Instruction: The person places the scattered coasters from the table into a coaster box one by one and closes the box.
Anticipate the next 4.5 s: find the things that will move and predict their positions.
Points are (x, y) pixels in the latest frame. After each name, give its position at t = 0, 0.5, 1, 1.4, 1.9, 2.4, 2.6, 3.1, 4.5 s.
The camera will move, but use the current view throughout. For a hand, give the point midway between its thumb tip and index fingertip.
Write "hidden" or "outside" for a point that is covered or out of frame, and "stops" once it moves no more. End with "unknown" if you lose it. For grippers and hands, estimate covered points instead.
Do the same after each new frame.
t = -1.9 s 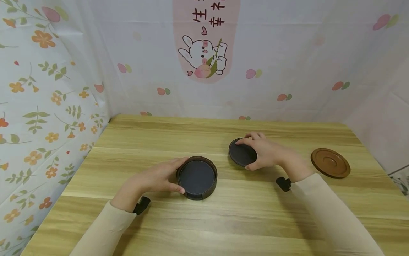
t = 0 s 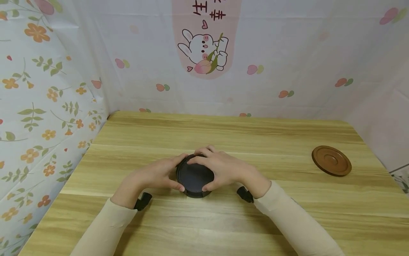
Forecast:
right hand: (196, 177) (219, 171) (262, 162) (298, 161) (324, 160) (332, 165) (332, 167) stops

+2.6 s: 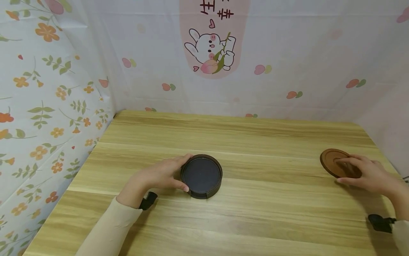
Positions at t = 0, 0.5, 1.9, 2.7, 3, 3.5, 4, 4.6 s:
brown wooden round lid: (340, 164) (340, 164) (339, 166) (328, 162) (317, 160) (297, 156) (277, 154) (253, 156)
right hand: (341, 171) (340, 169) (338, 171) (327, 170) (318, 168) (299, 166) (279, 164) (256, 164)

